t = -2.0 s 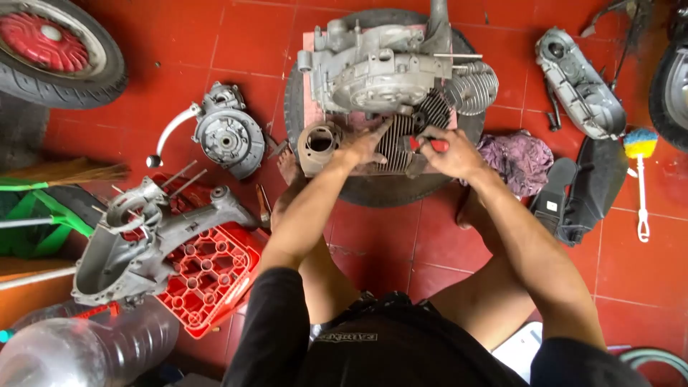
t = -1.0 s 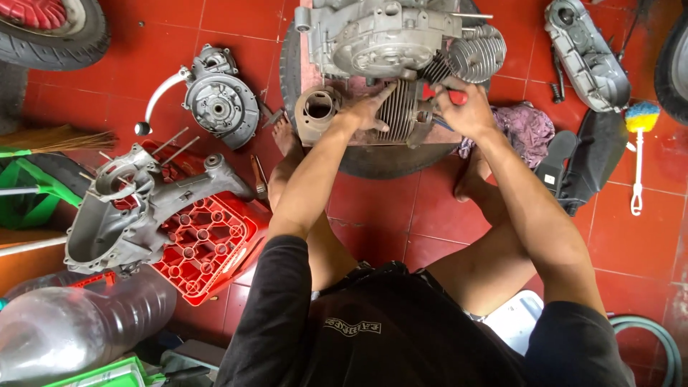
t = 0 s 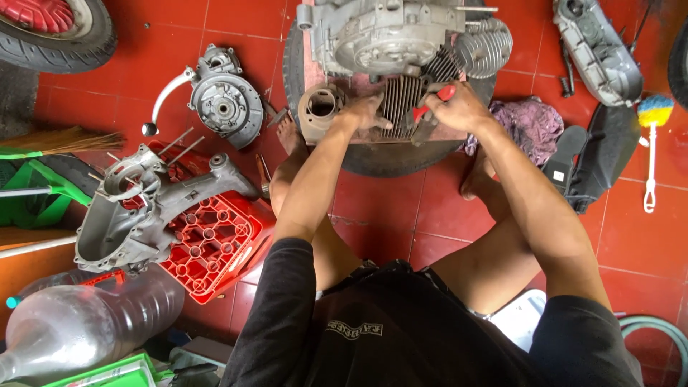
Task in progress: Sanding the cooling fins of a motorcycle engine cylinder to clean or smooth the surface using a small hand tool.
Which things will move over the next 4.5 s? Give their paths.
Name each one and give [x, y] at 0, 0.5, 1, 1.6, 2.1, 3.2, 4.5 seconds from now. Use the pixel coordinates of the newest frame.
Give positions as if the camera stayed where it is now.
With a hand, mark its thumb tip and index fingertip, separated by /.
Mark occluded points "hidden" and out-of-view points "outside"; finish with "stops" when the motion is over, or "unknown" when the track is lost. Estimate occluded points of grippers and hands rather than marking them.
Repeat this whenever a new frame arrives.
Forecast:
red-handled scraper tool: [429, 104] [421, 112] [422, 97] [414, 97] [408, 90] [413, 100] [418, 98]
right hand: [428, 101]/[426, 110] [418, 117]/[414, 120] [416, 105]/[412, 110] [408, 102]/[407, 103] [404, 101]/[402, 103] [410, 96]/[413, 106] [414, 100]/[410, 104]

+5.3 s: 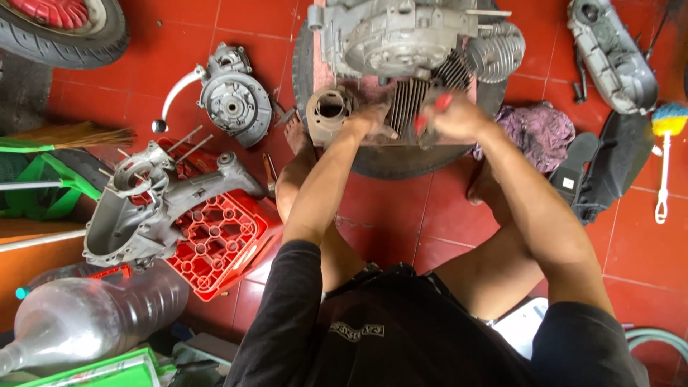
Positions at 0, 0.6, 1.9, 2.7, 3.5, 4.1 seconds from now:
red-handled scraper tool: [429, 114] [439, 93] [445, 88] [431, 99] [419, 118] [420, 107]
left hand: [399, 138]/[389, 102] [402, 126]/[398, 120] [406, 97]/[397, 112] [405, 98]/[399, 107] [405, 91]/[398, 97] [405, 96]/[392, 99]
right hand: [424, 114]/[422, 119] [439, 87]/[434, 94] [442, 85]/[437, 92] [428, 95]/[418, 116] [415, 112]/[416, 123] [418, 110]/[411, 114]

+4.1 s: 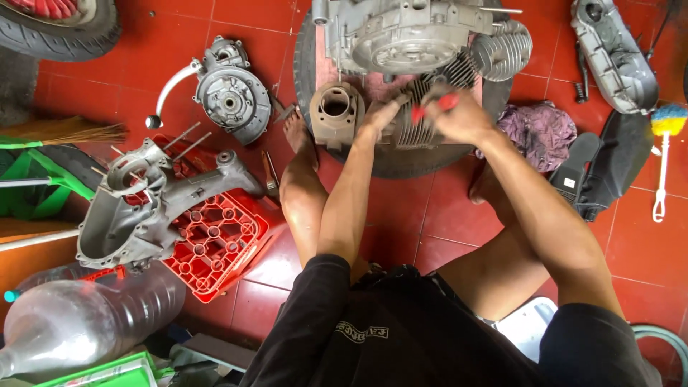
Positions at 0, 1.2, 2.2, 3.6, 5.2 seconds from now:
red-handled scraper tool: [431, 108] [435, 107] [428, 114] [438, 104] [441, 122]
left hand: [414, 95]/[399, 98] [408, 95]/[408, 101] [406, 97]/[387, 102] [407, 97]/[398, 106] [392, 101]/[392, 105]
right hand: [429, 110]/[422, 114] [426, 96]/[428, 109] [424, 121]/[423, 114] [435, 107]/[434, 111] [438, 122]/[438, 128]

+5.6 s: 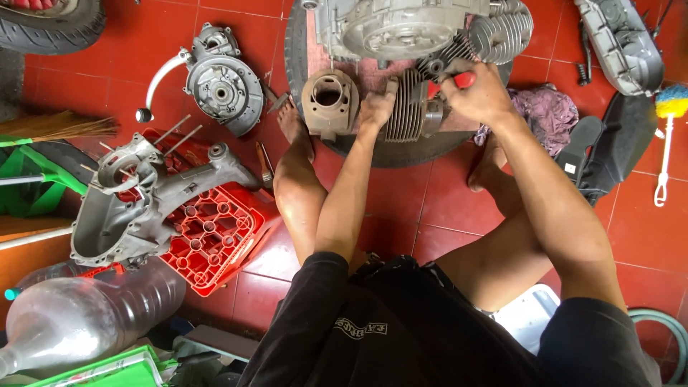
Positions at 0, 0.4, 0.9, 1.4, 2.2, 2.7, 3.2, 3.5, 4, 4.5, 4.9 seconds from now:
red-handled scraper tool: [445, 86] [444, 97] [445, 97] [407, 80] [384, 76] [386, 124] [395, 113] [409, 118] [402, 120] [393, 106] [402, 116]
left hand: [393, 80]/[385, 101] [392, 80]/[383, 101] [391, 76]/[376, 99] [413, 95]/[412, 85] [399, 79]/[396, 89] [402, 120]/[384, 135] [409, 111]/[398, 122] [420, 121]/[399, 126] [421, 120]/[405, 136] [405, 105]/[412, 89] [413, 107]/[415, 106]
right hand: [445, 87]/[440, 92] [447, 96]/[443, 101] [444, 87]/[442, 101] [421, 101]/[419, 85] [428, 98]/[434, 98] [426, 103]/[431, 103] [426, 106]/[428, 105] [423, 108]/[425, 108] [424, 112]/[424, 114] [428, 110]/[437, 102] [428, 109]/[435, 101]

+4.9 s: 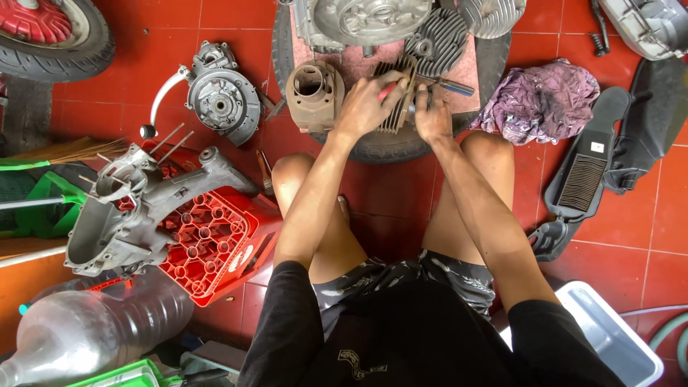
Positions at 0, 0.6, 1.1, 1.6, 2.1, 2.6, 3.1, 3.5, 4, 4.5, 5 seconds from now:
red-handled scraper tool: [391, 88] [385, 82] [379, 79] [369, 76] [358, 79] [354, 80] [356, 73] [363, 75] [363, 74] [361, 73] [338, 66]
brown finned engine cylinder: [397, 97] [396, 97] [395, 96] [393, 94] [392, 92] [397, 90] [403, 95] [400, 93] [403, 95] [392, 91] [379, 93]
left hand: [401, 76]/[405, 77] [399, 75]/[402, 88] [391, 72]/[393, 75] [381, 69]/[375, 95] [376, 78]/[364, 107] [376, 71]/[365, 99] [367, 66]/[363, 92] [378, 75]/[373, 97] [377, 73]/[371, 89] [373, 67]/[373, 93] [349, 63]/[353, 81]
right hand: [424, 84]/[434, 79] [425, 85]/[433, 79] [425, 83]/[435, 80] [424, 85]/[438, 81] [419, 83]/[421, 81] [426, 74]/[423, 79] [438, 61]/[439, 79] [428, 67]/[429, 82] [435, 62]/[446, 80] [412, 79]/[417, 71] [403, 74]/[409, 73]

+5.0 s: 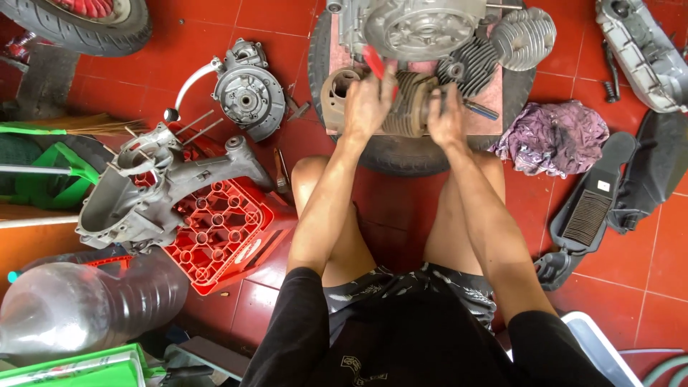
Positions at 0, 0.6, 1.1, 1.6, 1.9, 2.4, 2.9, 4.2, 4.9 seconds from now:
red-handled scraper tool: [382, 73] [412, 73] [414, 78] [407, 73] [412, 79] [397, 85] [398, 80] [409, 75] [415, 88]
brown finned engine cylinder: [411, 105] [422, 106] stops
left hand: [393, 71]/[392, 89] [423, 76]/[406, 96] [425, 71]/[425, 70] [421, 70]/[404, 97] [422, 83]/[407, 101] [411, 83]/[411, 85] [415, 80]/[414, 85] [426, 77]/[416, 96] [427, 85]/[417, 110]
right hand: [437, 90]/[440, 90] [457, 90]/[469, 85] [460, 90]/[470, 85] [461, 91]/[465, 89] [461, 92]/[457, 95] [461, 90]/[473, 85] [461, 91]/[473, 86] [460, 91]/[465, 86] [461, 92]/[457, 98]

